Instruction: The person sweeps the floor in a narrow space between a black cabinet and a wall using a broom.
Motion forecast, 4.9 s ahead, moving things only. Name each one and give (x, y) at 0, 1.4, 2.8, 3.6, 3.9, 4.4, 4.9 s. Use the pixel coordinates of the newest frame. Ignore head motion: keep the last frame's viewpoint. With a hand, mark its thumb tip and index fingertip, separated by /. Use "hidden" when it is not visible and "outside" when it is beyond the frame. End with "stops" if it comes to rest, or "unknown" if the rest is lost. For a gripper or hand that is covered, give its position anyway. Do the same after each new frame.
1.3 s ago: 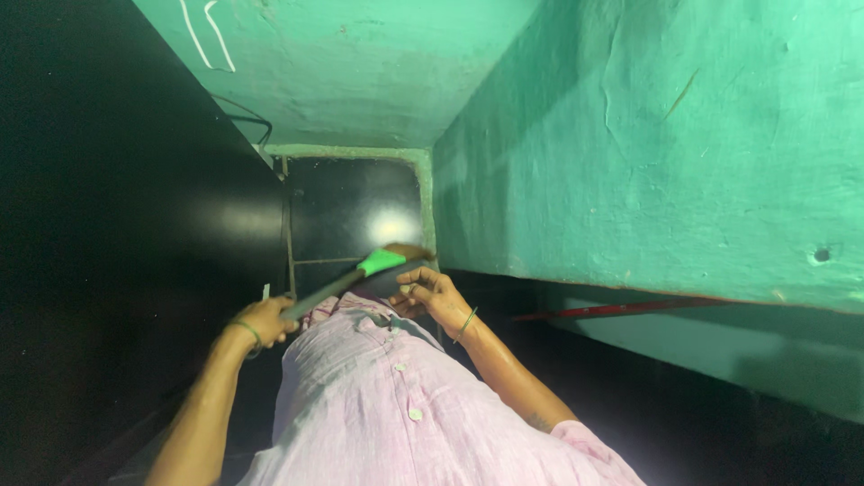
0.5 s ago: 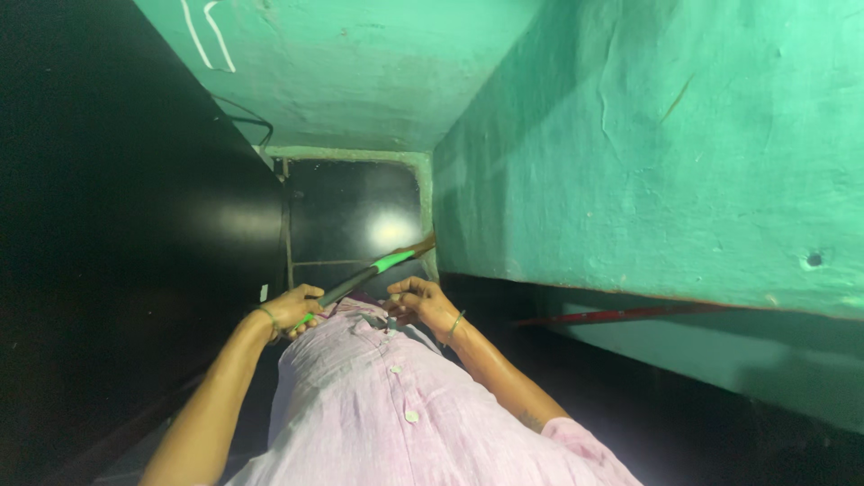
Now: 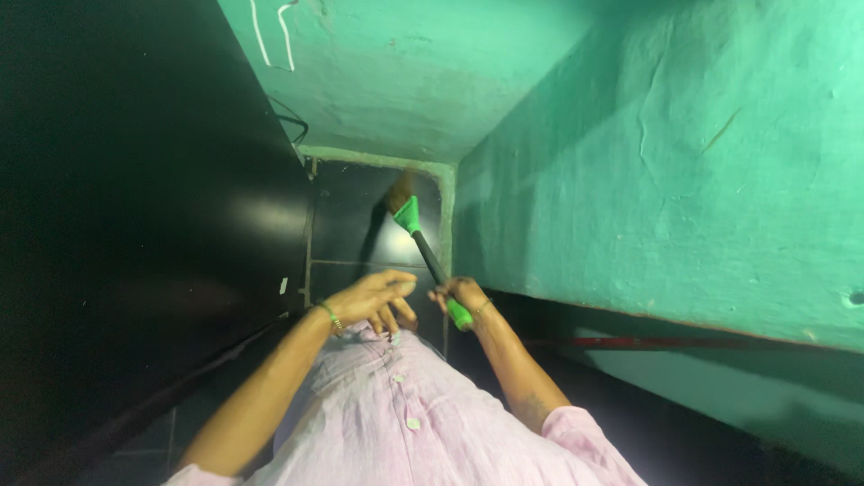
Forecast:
broom with green and black handle: (414, 231) (363, 305) (372, 254) (377, 229) (455, 225) (406, 269) (376, 265)
left hand: (405, 288)/(408, 284) (344, 251)/(347, 244) (424, 293)/(436, 277) (413, 300)/(424, 271) (390, 273)/(385, 240) (355, 250)/(341, 220) (345, 255)/(331, 227)
right hand: (441, 286)/(438, 288) (440, 339)/(430, 323) (372, 315)/(364, 284) (431, 295)/(423, 293) (477, 303)/(476, 292) (479, 337)/(469, 306) (439, 318)/(431, 294)

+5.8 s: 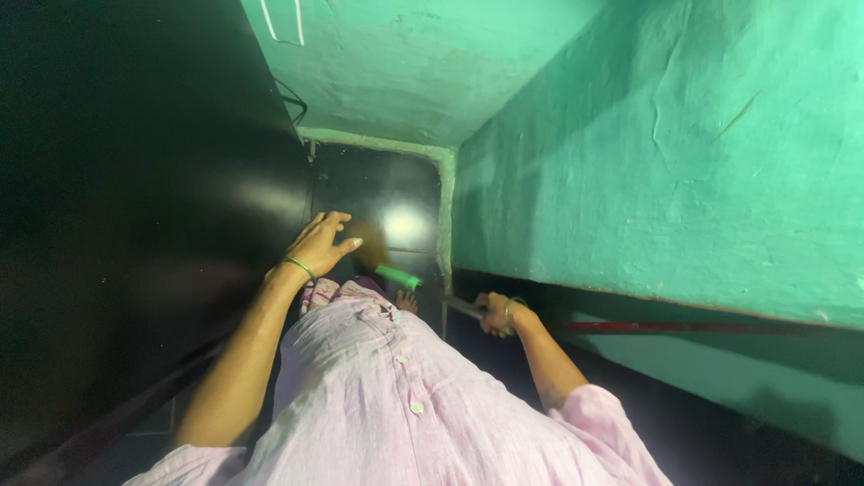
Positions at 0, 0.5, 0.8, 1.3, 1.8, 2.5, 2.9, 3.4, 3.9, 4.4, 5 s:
broom with green and black handle: (414, 283) (434, 249) (460, 277) (444, 258) (446, 250) (452, 187) (416, 285) (431, 192) (360, 282) (447, 212) (359, 258)
left hand: (358, 242)/(344, 216) (369, 241)/(358, 217) (276, 169)/(351, 157) (394, 240)/(366, 197) (366, 229)/(355, 174) (368, 236)/(446, 161) (356, 274)/(337, 226) (357, 267)/(344, 227) (352, 277)/(338, 239) (359, 273)/(346, 236) (404, 273)/(408, 267)
right hand: (486, 324)/(477, 304) (505, 317)/(492, 288) (497, 337)/(494, 314) (519, 327)/(506, 297) (478, 310)/(481, 305) (498, 274)/(498, 251) (472, 343)/(467, 322) (492, 272)/(487, 244) (434, 314)/(430, 303) (489, 287)/(487, 264) (415, 290)/(399, 285)

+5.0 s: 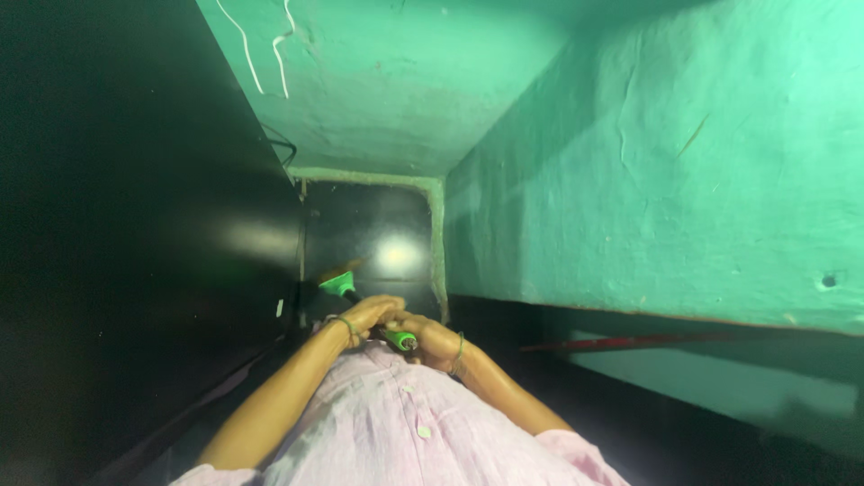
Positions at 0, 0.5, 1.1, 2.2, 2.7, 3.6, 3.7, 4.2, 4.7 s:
broom with green and black handle: (348, 292) (345, 235) (362, 260) (367, 239) (356, 309) (378, 281) (376, 298) (355, 215) (363, 300)
left hand: (394, 302)/(398, 296) (325, 312)/(330, 291) (315, 334)/(312, 335) (323, 314)/(320, 293) (293, 367)/(293, 362) (336, 343)/(332, 342) (334, 341)/(330, 338) (340, 295)/(332, 284) (308, 362)/(310, 350)
right hand: (404, 320)/(388, 315) (517, 235)/(445, 220) (455, 266)/(410, 266) (446, 286)/(419, 278) (442, 290)/(419, 282) (456, 243)/(409, 248) (447, 246)/(398, 250) (473, 262)/(417, 262) (490, 246)/(411, 243)

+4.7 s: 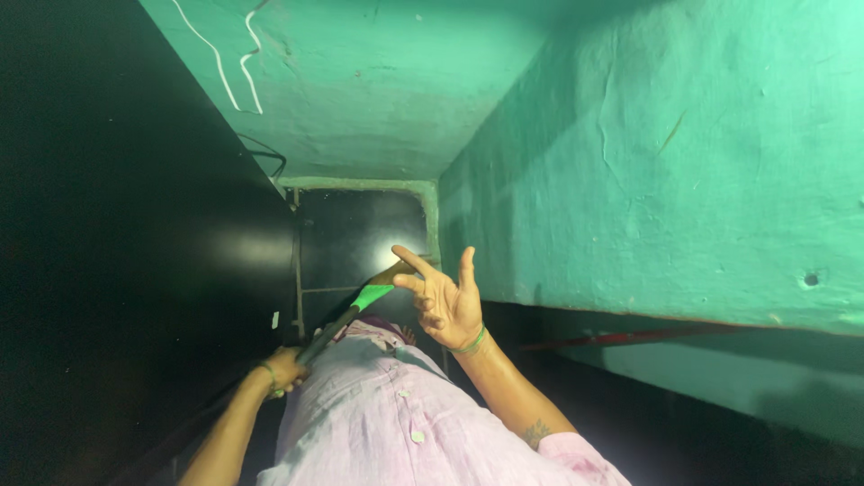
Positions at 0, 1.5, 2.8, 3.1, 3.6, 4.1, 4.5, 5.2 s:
broom with green and black handle: (358, 306) (363, 231) (369, 306) (391, 306) (384, 225) (386, 305) (351, 222) (382, 305)
left hand: (305, 372)/(308, 360) (334, 310)/(329, 274) (311, 348)/(322, 323) (299, 330)/(306, 314) (352, 299)/(341, 276) (319, 342)/(322, 333) (322, 296)/(309, 287) (324, 345)/(322, 343)
right hand: (476, 246)/(398, 248) (481, 265)/(419, 260) (470, 282)/(421, 278) (482, 294)/(438, 283) (476, 307)/(448, 301) (465, 309)/(444, 303) (526, 285)/(488, 270) (427, 313)/(435, 279)

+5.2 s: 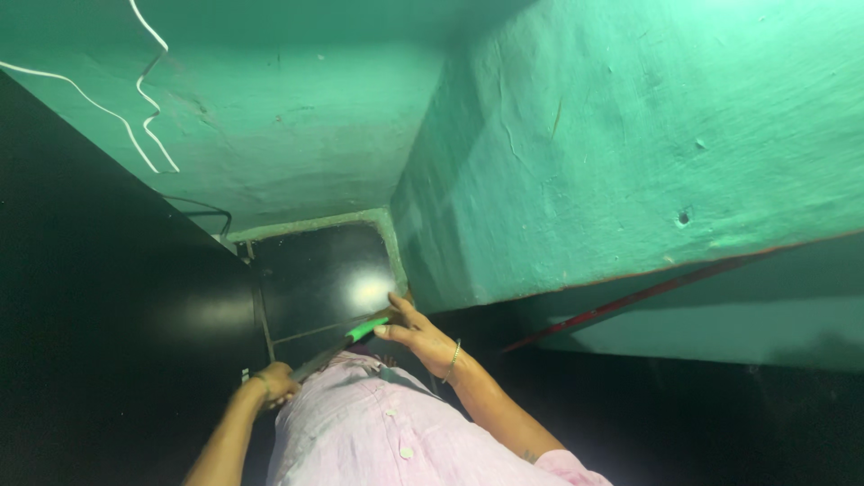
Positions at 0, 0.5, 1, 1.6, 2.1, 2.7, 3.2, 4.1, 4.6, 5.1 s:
broom with green and black handle: (351, 336) (299, 258) (343, 330) (327, 292) (334, 323) (344, 315) (334, 289) (292, 294) (311, 332) (330, 261)
left hand: (299, 390)/(297, 389) (283, 348)/(267, 322) (280, 397)/(282, 379) (305, 367)/(296, 341) (272, 390)/(271, 363) (300, 375)/(298, 354) (277, 358)/(270, 330) (260, 381)/(247, 358) (273, 406)/(268, 387) (314, 339)/(302, 313)
right hand: (383, 331)/(388, 297) (399, 329)/(396, 311) (394, 334)/(378, 314) (378, 362)/(387, 315) (327, 382)/(316, 327) (370, 367)/(367, 337) (373, 367)/(370, 337) (372, 362)/(371, 335) (377, 364)/(377, 337) (384, 369)/(384, 342)

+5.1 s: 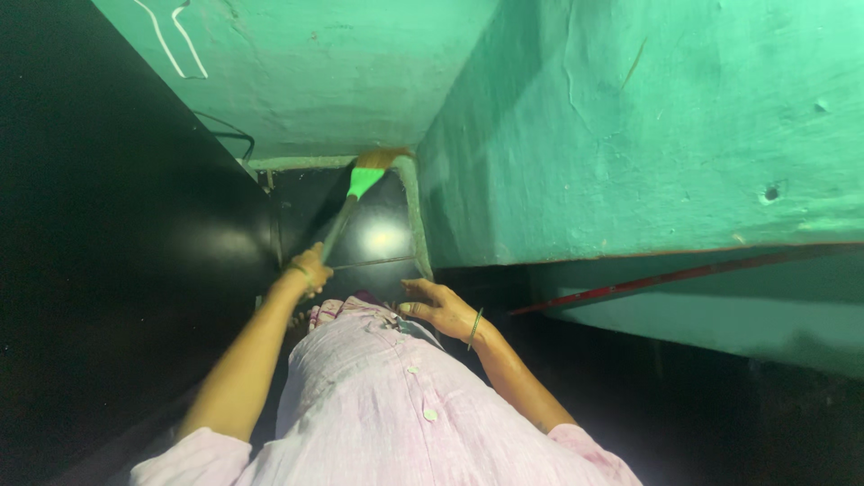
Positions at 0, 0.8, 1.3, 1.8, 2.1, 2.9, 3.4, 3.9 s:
broom with green and black handle: (354, 196) (324, 213) (315, 277) (341, 188) (356, 261) (280, 256) (321, 235) (353, 282)
left hand: (330, 272)/(320, 245) (280, 288)/(276, 271) (283, 344)/(280, 338) (309, 276)/(295, 252) (317, 310)/(315, 294) (268, 323)/(266, 318) (263, 309)/(258, 282) (303, 327)/(303, 321)

